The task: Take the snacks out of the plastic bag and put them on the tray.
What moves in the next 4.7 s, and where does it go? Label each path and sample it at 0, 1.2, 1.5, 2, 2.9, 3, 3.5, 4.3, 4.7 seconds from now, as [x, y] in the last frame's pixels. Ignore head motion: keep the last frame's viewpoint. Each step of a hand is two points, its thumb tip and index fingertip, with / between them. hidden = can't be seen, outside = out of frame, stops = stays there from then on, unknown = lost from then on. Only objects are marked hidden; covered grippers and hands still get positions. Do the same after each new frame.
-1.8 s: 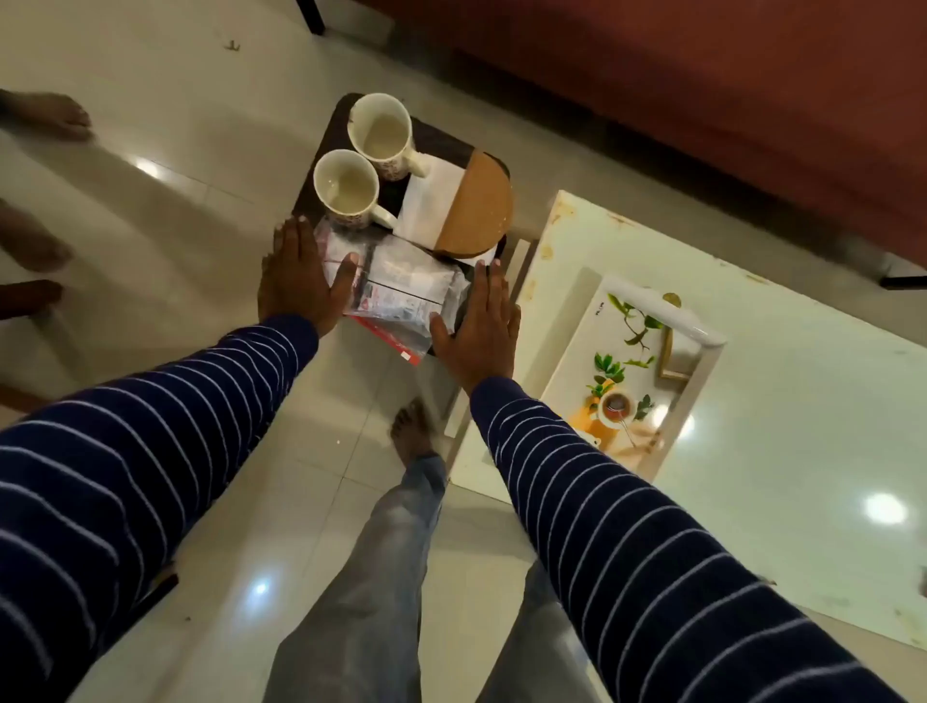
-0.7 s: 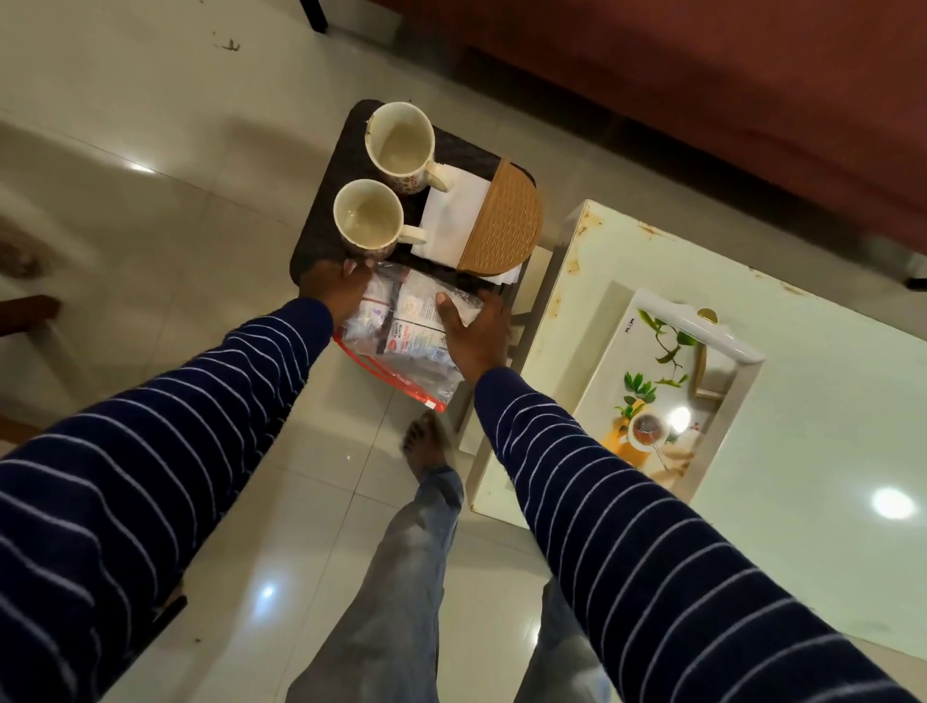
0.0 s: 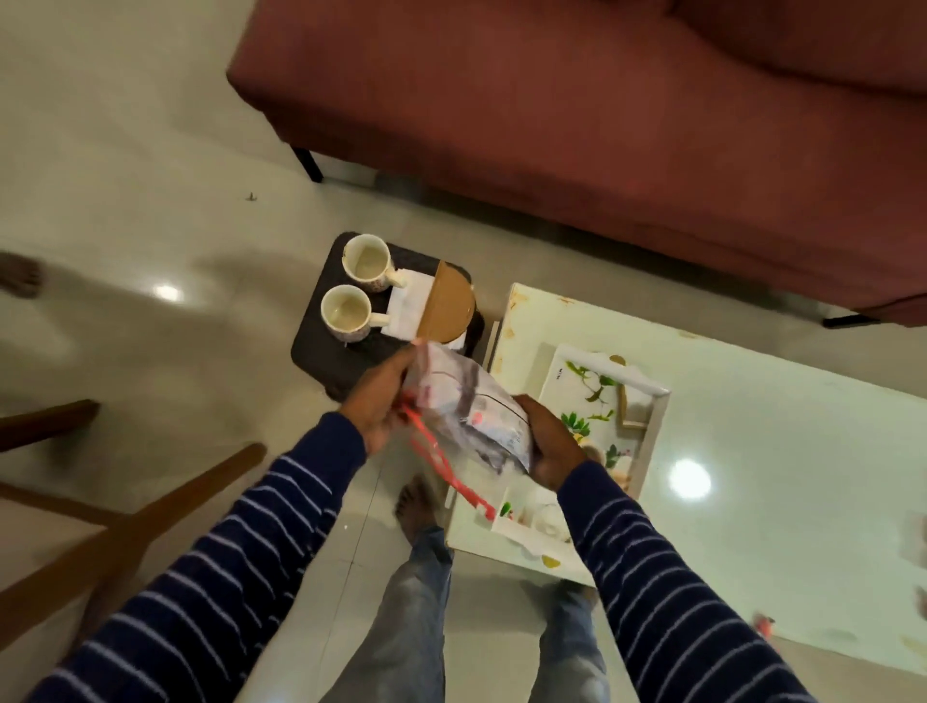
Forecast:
clear plastic zip bag with red seal: [463, 413] outside outside outside outside outside outside outside outside
left hand: [424, 344]/[442, 359] outside unknown
right hand: [497, 404]/[484, 409] outside outside outside outside outside outside outside unknown

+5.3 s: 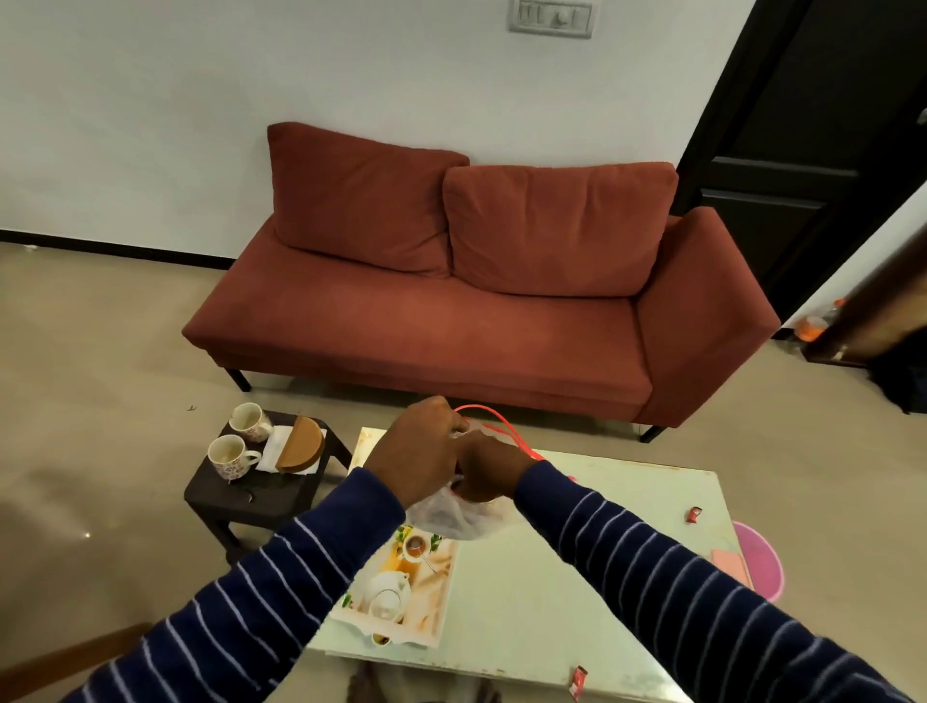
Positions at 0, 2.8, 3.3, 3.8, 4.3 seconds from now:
clear plastic zip bag with red seal: [463, 500] [346, 523] [355, 531] [364, 540] [371, 537]
left hand: [454, 437]/[466, 421] [337, 546]/[352, 535] unknown
right hand: [456, 470]/[451, 458] [381, 502]/[364, 506] unknown

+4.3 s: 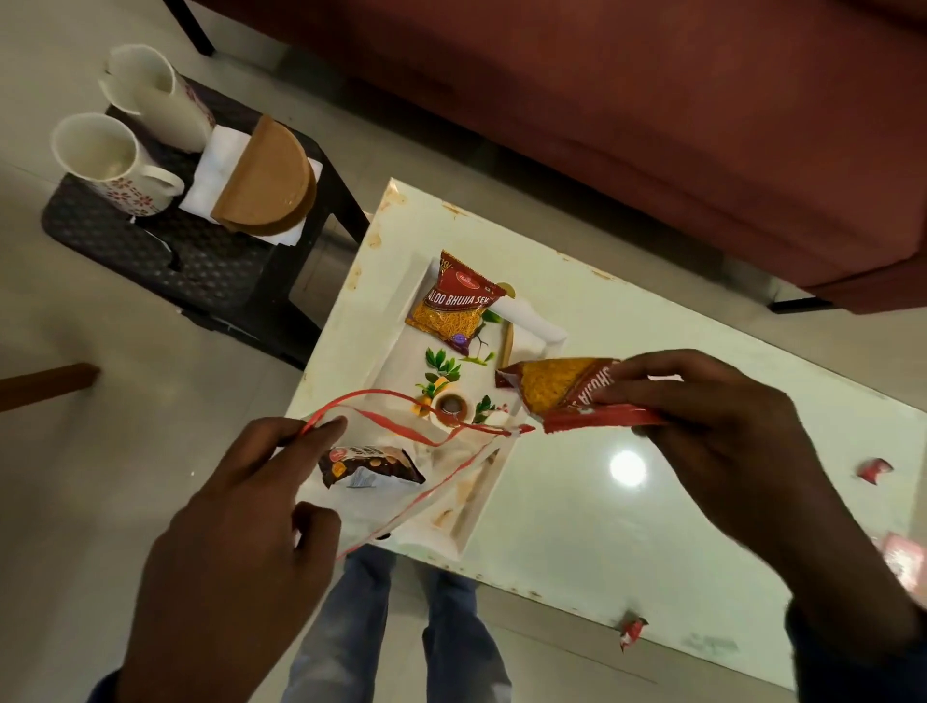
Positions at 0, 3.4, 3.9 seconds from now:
clear plastic zip bag with red seal: [388, 471] [396, 511] hidden
red and yellow aloo bhujia packet: [577, 393] [522, 317] [522, 317]
dark salted peanuts packet: [371, 467] [516, 397] [484, 346]
left hand: [313, 538]/[330, 446] [294, 522]/[354, 451] unknown
right hand: [632, 417]/[591, 394] [514, 382]/[541, 385] [466, 330]/[516, 334]

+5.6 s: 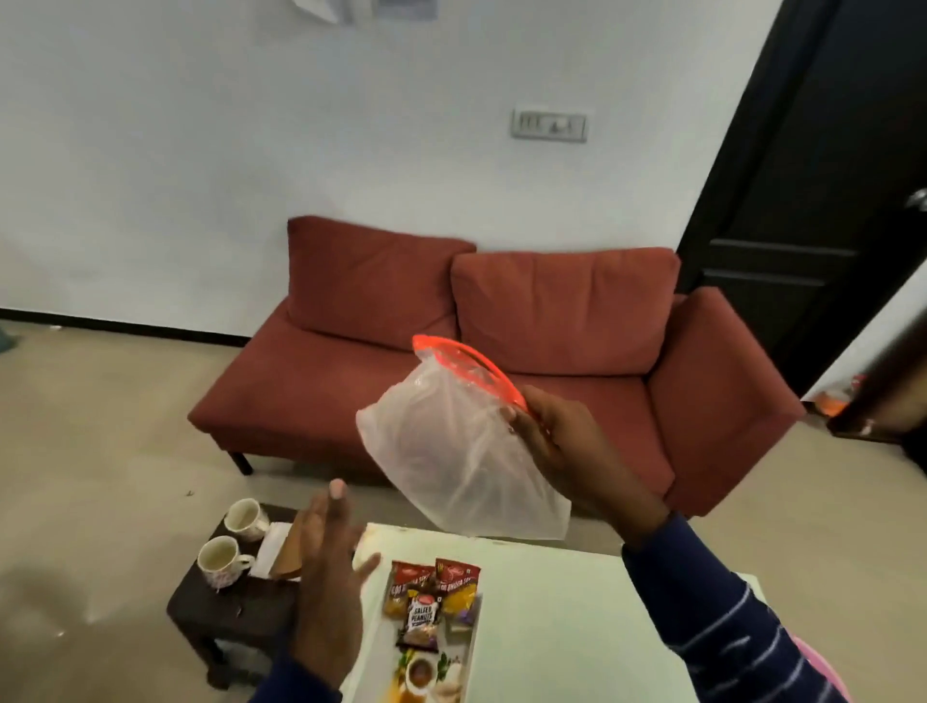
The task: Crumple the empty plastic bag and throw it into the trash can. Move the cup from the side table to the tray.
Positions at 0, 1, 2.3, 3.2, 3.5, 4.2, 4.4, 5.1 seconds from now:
clear plastic zip bag with red seal: [461, 446] [489, 395] outside outside outside [899, 662] [881, 655] hidden
left hand: [338, 487]/[332, 475] [488, 397]/[506, 381] outside outside outside outside outside [809, 672]/[747, 604]
right hand: [504, 406]/[514, 432] [626, 402]/[641, 351] outside outside outside [921, 687]/[908, 687] outside [871, 674]/[859, 655]

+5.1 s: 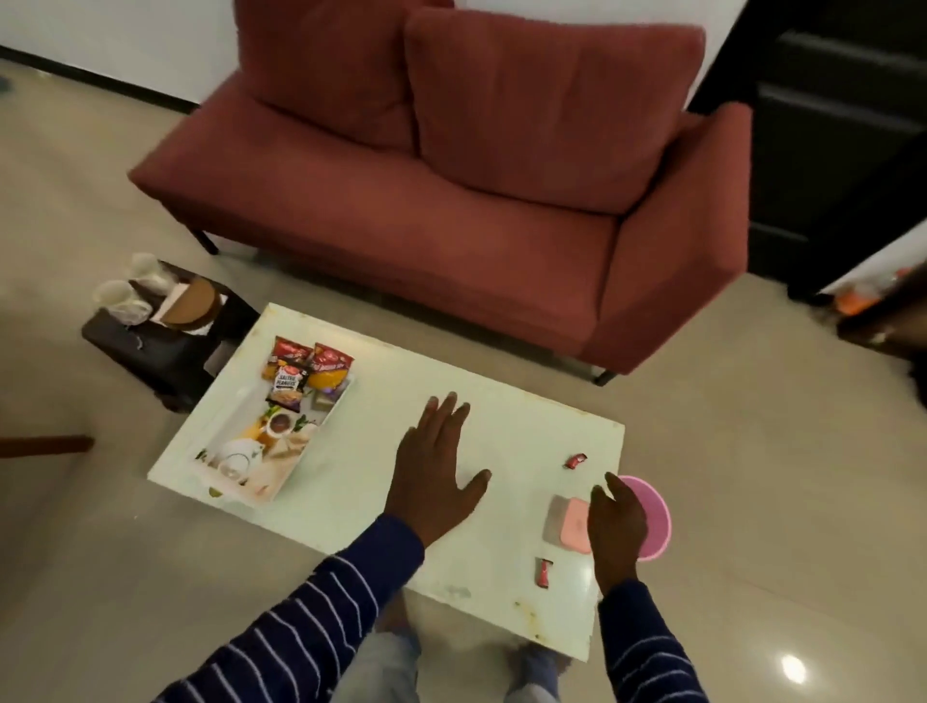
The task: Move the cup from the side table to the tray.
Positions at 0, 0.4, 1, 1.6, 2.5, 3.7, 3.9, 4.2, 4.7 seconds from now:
white floral mug: [122, 302] [122, 302] [122, 302] [122, 302] [122, 302] [163, 392] [191, 430] [202, 451] [200, 445]
left hand: [482, 461]/[455, 397] [384, 426]/[341, 342] [220, 421]/[156, 347] [25, 360]/outside [45, 295]/[42, 259] [160, 405]/[166, 371] [186, 445]/[195, 405] [198, 461]/[208, 426] [181, 457]/[195, 412]
right hand: [592, 492]/[597, 478] [518, 430]/[542, 391] [335, 397]/[364, 340] [128, 348]/[158, 298] [89, 286]/[99, 272] [186, 398]/[187, 393] [211, 440]/[211, 435] [220, 461]/[220, 457] [227, 465]/[238, 444]

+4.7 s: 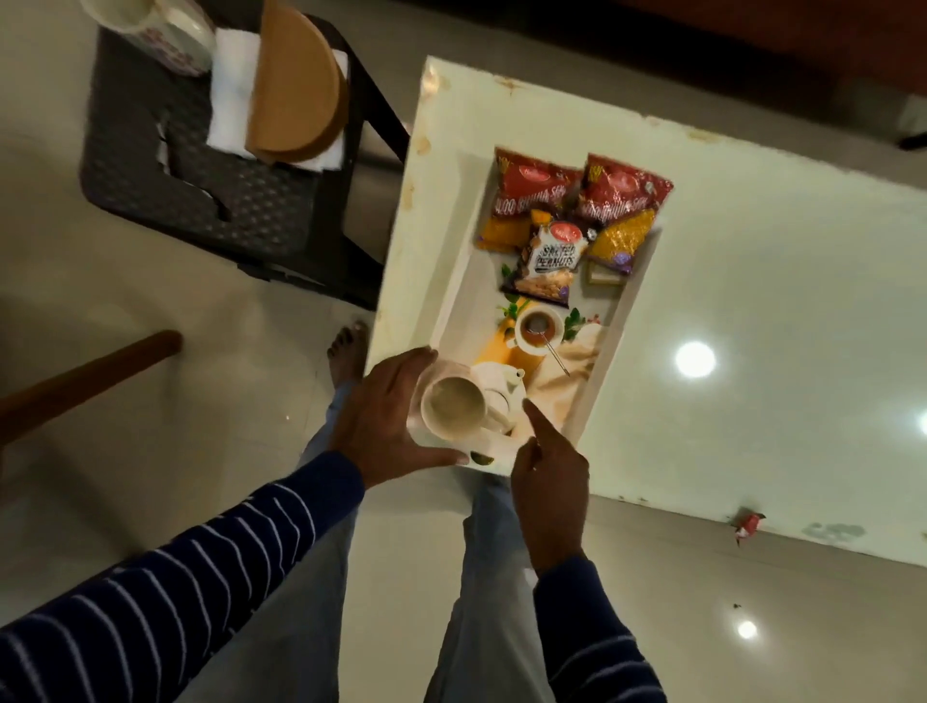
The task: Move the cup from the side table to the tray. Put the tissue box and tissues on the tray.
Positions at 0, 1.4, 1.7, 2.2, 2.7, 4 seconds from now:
white floral mug with chipped rim: [156, 26] outside [320, 70] [591, 421] [575, 452] hidden
left hand: [467, 457]/[430, 354] [164, 42]/outside [365, 156]/[340, 26] [579, 462]/[589, 377] [557, 482]/[561, 412] [298, 156]/[266, 116]
right hand: [530, 443]/[529, 401] [211, 16]/[220, 24] [422, 126]/[422, 140] [634, 445]/[624, 432] [605, 467]/[594, 460] [430, 230]/[446, 209]

